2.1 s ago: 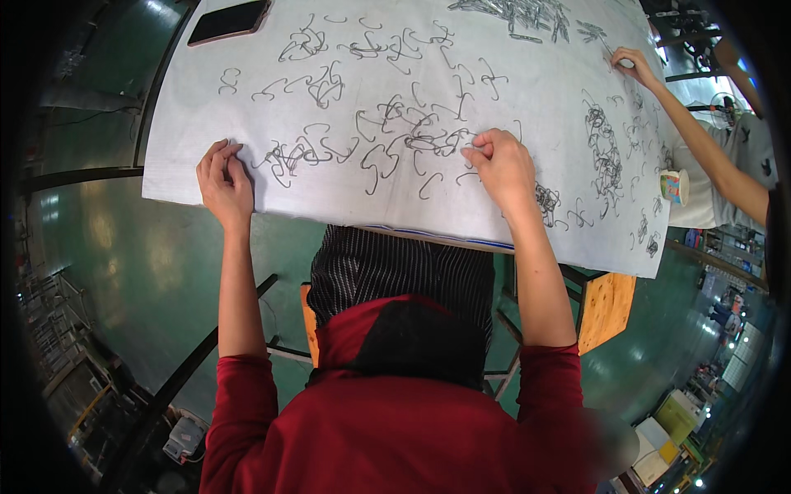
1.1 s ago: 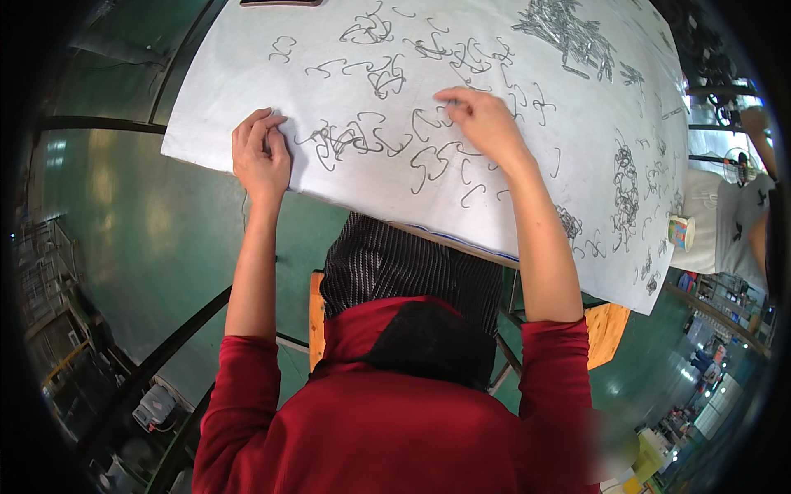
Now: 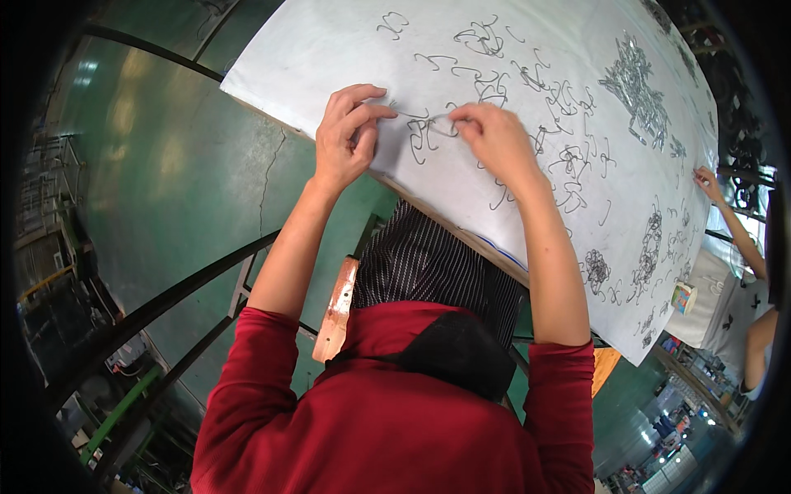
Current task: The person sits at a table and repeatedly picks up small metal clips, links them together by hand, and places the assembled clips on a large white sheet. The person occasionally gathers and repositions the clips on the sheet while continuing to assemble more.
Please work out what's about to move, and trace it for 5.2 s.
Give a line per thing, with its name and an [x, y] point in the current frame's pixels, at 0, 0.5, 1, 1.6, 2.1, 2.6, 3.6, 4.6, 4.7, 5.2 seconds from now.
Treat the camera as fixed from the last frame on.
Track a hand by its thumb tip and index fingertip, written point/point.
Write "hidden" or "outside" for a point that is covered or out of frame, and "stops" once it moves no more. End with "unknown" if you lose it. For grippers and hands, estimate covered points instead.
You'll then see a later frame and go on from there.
tangled cluster of metal clips: [426, 132] [467, 113] [459, 107] [469, 118] stops
left hand: [367, 123]/[388, 116] [366, 115]/[384, 93] [420, 103]/[418, 92] [416, 88]/[414, 84] [369, 92]/[375, 84] [370, 98]/[376, 87] [365, 93]/[373, 84] [447, 176]/[462, 164] [440, 169]/[452, 155] [347, 110]/[360, 113]
right hand: [461, 128]/[452, 123] [472, 117]/[468, 110] [453, 123]/[457, 116] [489, 133]/[486, 134] [425, 103]/[434, 99] [440, 106]/[453, 111] [579, 248]/[584, 244] [533, 222]/[540, 219] [531, 221]/[538, 219] [469, 174]/[473, 173]

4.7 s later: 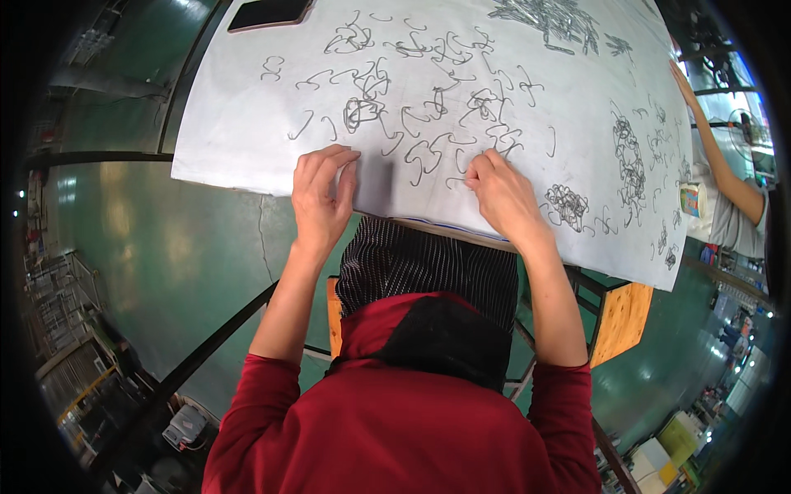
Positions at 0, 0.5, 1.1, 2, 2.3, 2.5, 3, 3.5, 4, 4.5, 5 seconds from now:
single curved metal clip: [302, 126] [302, 126] [302, 126] [290, 113] [291, 114] [306, 117] [301, 120] [303, 122] [256, 137] hidden hidden
left hand: [350, 170]/[352, 153] [258, 156]/[272, 152] [243, 140]/[242, 127] [290, 128]/[282, 127] [291, 129]/[282, 126] [301, 131]/[293, 126] [285, 131]/[283, 122] [285, 136]/[287, 127] [232, 146]/[229, 139] [265, 137]/[256, 123] [309, 66]/[297, 47]
right hand: [470, 179]/[476, 174] [381, 162]/[385, 159] [434, 141]/[433, 136] [379, 113]/[372, 102] [416, 89]/[410, 80] [409, 91]/[404, 83] [407, 86]/[414, 85] [315, 125]/[318, 116] [403, 42]/[414, 46] [280, 114]/[288, 111] [396, 63]/[403, 65]

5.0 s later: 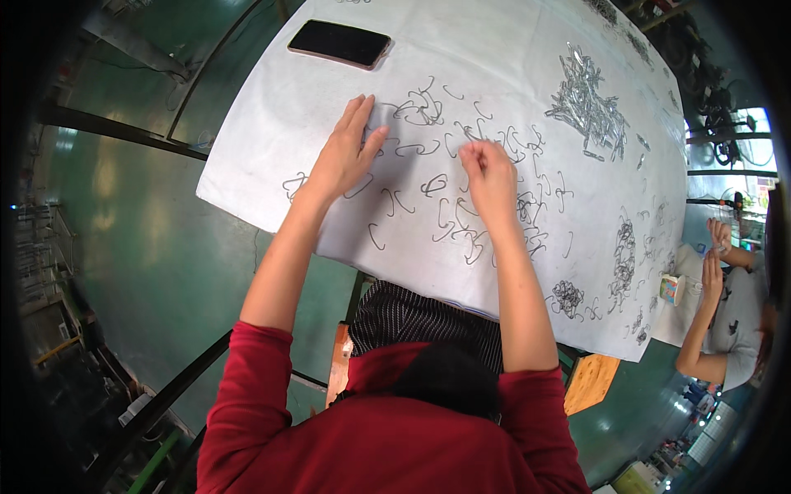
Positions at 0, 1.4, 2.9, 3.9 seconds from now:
small bunch of metal clips: hidden [342, 199] [344, 236] [390, 222]
left hand: [378, 128]/[366, 99] [323, 184]/[343, 170] [322, 212]/[339, 220] [371, 193]/[393, 202]
right hand: [460, 151]/[464, 153] [410, 141]/[412, 137] [317, 174]/[318, 169] [505, 161]/[507, 163]

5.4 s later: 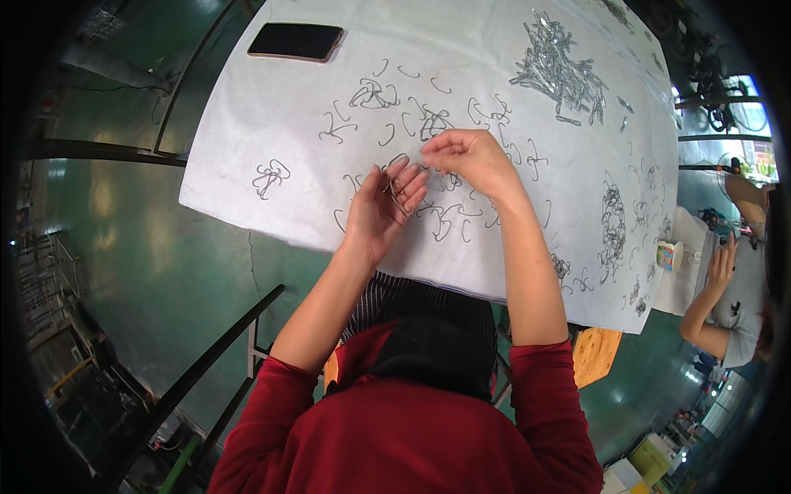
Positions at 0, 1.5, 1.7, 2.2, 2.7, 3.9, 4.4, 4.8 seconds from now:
small bunch of metal clips: [395, 194] [397, 207] [404, 215] [320, 266] [327, 250] [397, 222] [349, 230] [362, 237]
left hand: [378, 164]/[405, 160] [379, 181]/[404, 177] [386, 187]/[411, 188] [298, 244]/[319, 239] [303, 224]/[326, 222] [376, 195]/[405, 195] [325, 206]/[351, 203] [342, 213]/[367, 210]
right hand: [434, 149]/[434, 139] [547, 181]/[548, 178] [536, 171]/[539, 172] [306, 174]/[308, 167] [475, 170]/[479, 163] [508, 153]/[500, 145] [489, 159]/[472, 146] [483, 180]/[484, 176]

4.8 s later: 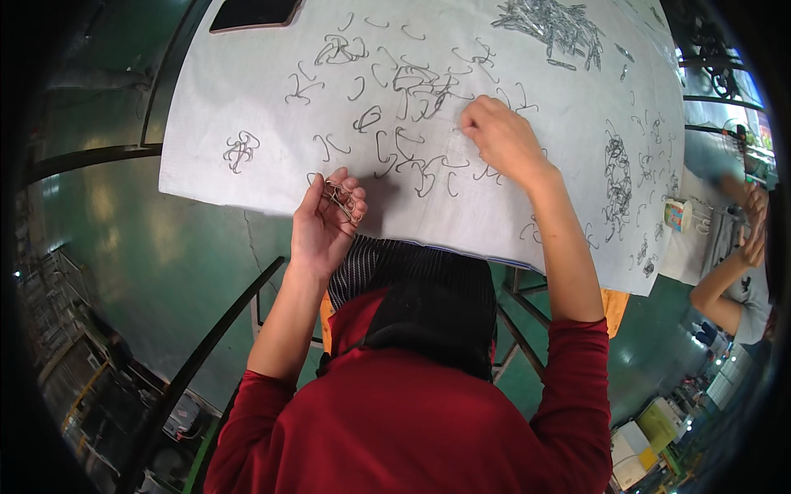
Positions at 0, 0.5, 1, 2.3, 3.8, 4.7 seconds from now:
small bunch of metal clips: [340, 200] [397, 205] [351, 207] [348, 191] [218, 138] [195, 144]
left hand: [317, 176]/[342, 171] [375, 172]/[410, 175] [326, 181]/[354, 179] [324, 164]/[354, 161] [203, 121]/[227, 125] [226, 157]/[218, 141]
right hand: [469, 129]/[470, 125] [426, 176]/[427, 167] [517, 160]/[517, 153] [457, 102]/[464, 102] [425, 129]/[433, 122] [301, 148]/[310, 144]

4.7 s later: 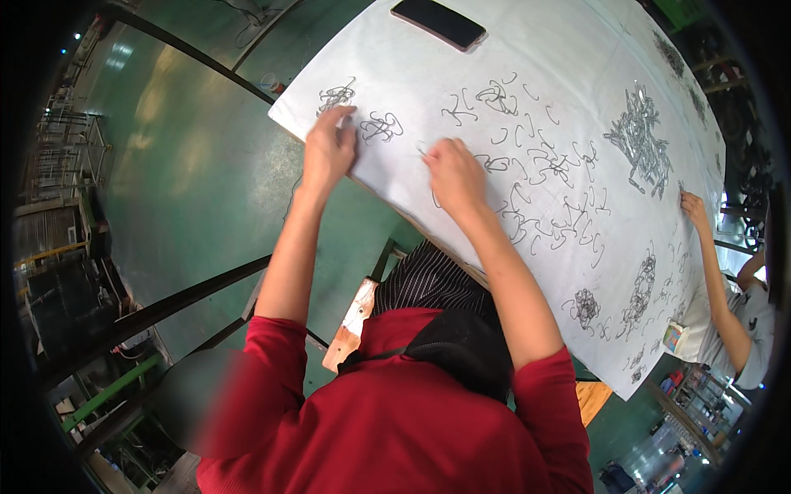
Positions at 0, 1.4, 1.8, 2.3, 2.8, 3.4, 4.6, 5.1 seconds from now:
loose pile of curved metal clips: [544, 179] [533, 175] [525, 176] [534, 184] [529, 179] stops
left hand: [352, 127]/[351, 109] [486, 142]/[487, 112] [520, 117]/[528, 95] [501, 196]/[505, 191] [372, 89]/[369, 84] [469, 175]/[482, 166] [509, 204]/[516, 196] [512, 208]/[522, 202]
right hand: [426, 157]/[434, 158] [562, 215]/[584, 204] [564, 154]/[573, 137] [576, 208]/[581, 191] [574, 244]/[576, 237] [545, 223]/[549, 224] [559, 221]/[562, 224] [559, 224]/[566, 222]

